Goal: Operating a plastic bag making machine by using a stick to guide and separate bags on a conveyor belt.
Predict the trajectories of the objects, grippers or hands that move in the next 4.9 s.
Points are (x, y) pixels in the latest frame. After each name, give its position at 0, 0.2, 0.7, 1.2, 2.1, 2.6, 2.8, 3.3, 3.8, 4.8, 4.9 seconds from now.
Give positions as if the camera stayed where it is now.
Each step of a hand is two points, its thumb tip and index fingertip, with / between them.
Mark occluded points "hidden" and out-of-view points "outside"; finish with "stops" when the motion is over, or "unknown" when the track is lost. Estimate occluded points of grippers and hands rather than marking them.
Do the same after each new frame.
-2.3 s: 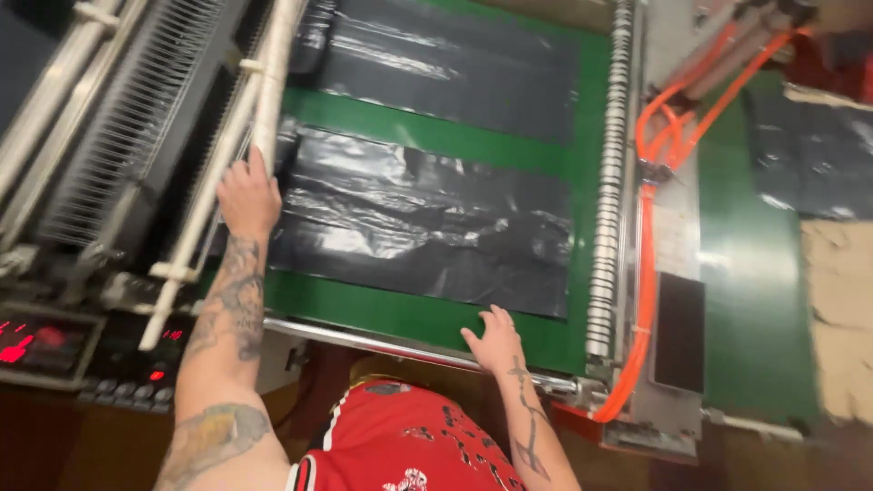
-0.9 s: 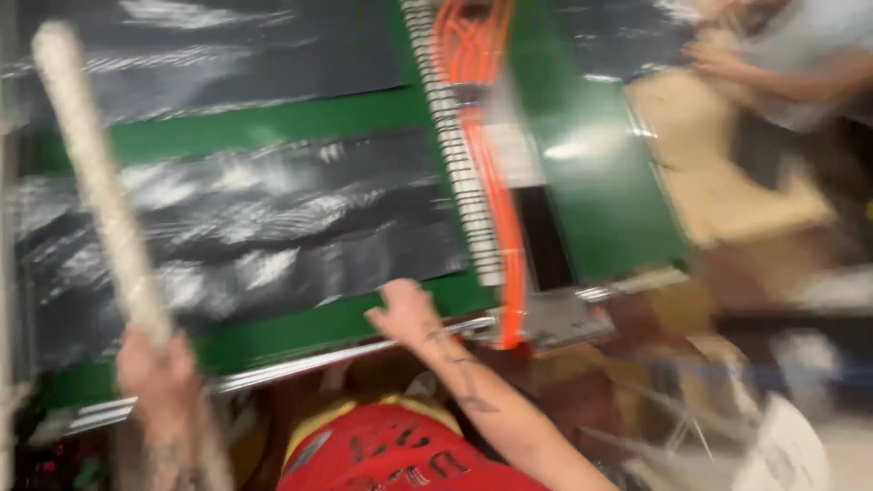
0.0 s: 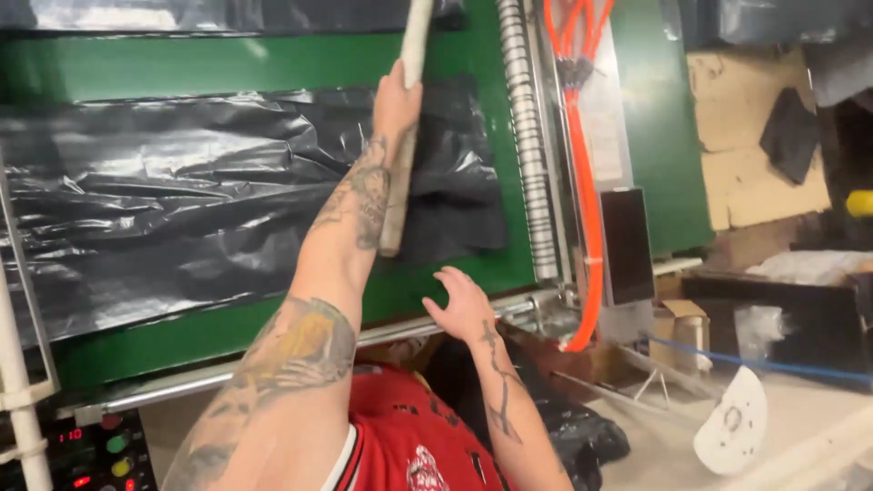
long pale wrapped stick: (411, 82) (376, 90) (228, 265) (102, 136) (331, 116) (143, 269) (46, 175) (400, 62) (279, 201) (339, 87) (376, 86)
left hand: (415, 80)/(396, 54) (383, 77)/(372, 56) (251, 327)/(217, 305) (147, 183)/(95, 157) (336, 130)/(319, 103) (187, 311)/(137, 296) (119, 233)/(56, 208) (402, 79)/(378, 55) (285, 263)/(261, 231) (351, 112)/(323, 83) (392, 113)/(365, 81)
right hand: (425, 296)/(434, 272) (424, 295)/(436, 264) (423, 284)/(425, 273) (439, 300)/(449, 280) (420, 267)/(432, 237) (425, 290)/(431, 282) (423, 290)/(431, 280) (417, 296)/(427, 287) (419, 291)/(426, 270) (426, 283)/(437, 281) (426, 285)/(437, 283)

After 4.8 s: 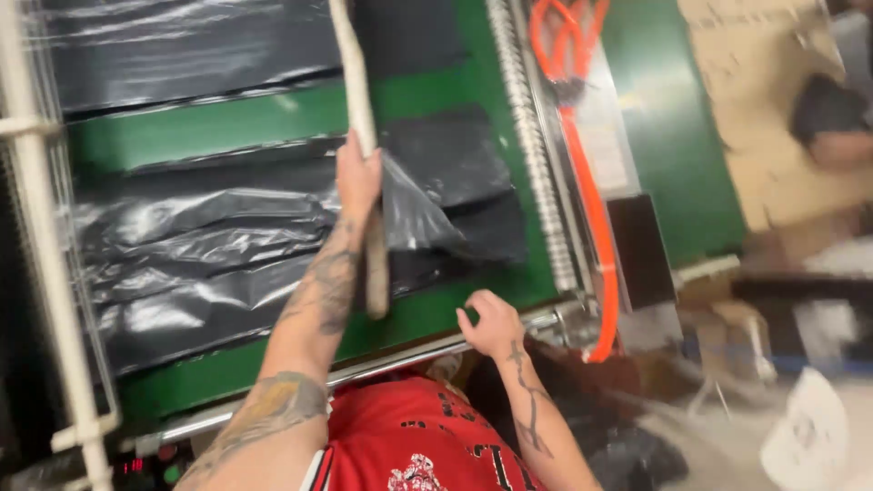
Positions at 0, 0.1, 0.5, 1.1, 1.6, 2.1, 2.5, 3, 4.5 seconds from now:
long pale wrapped stick: (363, 134) (397, 128) (398, 128) (197, 306) (305, 140) (414, 158) (268, 269) (78, 211) (81, 276)
left hand: (376, 155)/(349, 131) (413, 151)/(387, 125) (402, 133)/(394, 116) (243, 353)/(199, 341) (326, 176)/(301, 152) (421, 151)/(407, 135) (286, 326)/(257, 301) (153, 264)/(98, 243) (145, 315)/(90, 305)
right hand: (457, 309)/(468, 307) (457, 311)/(468, 309) (458, 311)/(466, 300) (440, 282)/(453, 250) (457, 309)/(463, 299) (454, 308)/(460, 303) (449, 314)/(457, 283) (455, 307)/(461, 296) (457, 319)/(464, 308)

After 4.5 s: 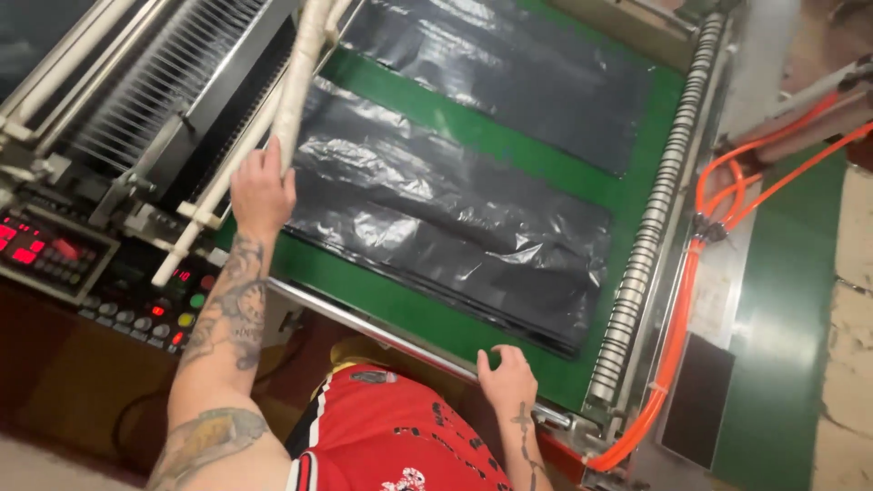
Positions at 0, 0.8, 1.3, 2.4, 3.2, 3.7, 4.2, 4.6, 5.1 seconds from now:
long pale wrapped stick: (289, 120) (563, 199) (378, 218) (404, 120) (461, 220) (483, 224) (373, 135) (555, 224) (441, 199)
left hand: (295, 172)/(277, 140) (570, 190)/(571, 177) (353, 272)/(349, 241) (399, 130)/(414, 113) (434, 321)/(428, 280) (334, 258)/(332, 232) (317, 245)/(314, 221) (314, 254)/(314, 238) (459, 244)/(446, 213)
right hand: (483, 355)/(492, 353) (480, 358)/(487, 360) (485, 347)/(487, 344) (480, 364)/(485, 376) (397, 390)/(417, 347) (457, 324)/(462, 321) (365, 161)/(385, 150) (541, 236)/(549, 237) (385, 296)/(419, 246)

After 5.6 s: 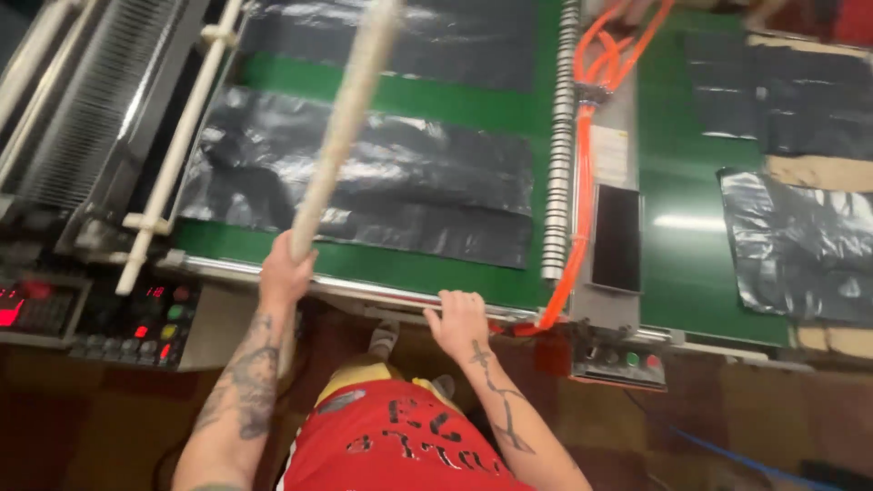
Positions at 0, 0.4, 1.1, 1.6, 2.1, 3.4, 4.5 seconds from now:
long pale wrapped stick: (318, 198) (240, 188) (383, 155) (464, 137) (331, 151) (431, 135) (418, 123)
left hand: (315, 253)/(294, 231) (261, 244)/(243, 225) (438, 89)/(431, 77) (471, 162)/(453, 123) (332, 183)/(321, 147) (445, 136)/(437, 115) (422, 138)/(410, 113)
right hand: (425, 312)/(441, 294) (427, 270)/(453, 263) (434, 257)/(480, 236) (486, 230)/(544, 223) (431, 254)/(453, 232) (432, 276)/(444, 270) (434, 271)/(443, 265)

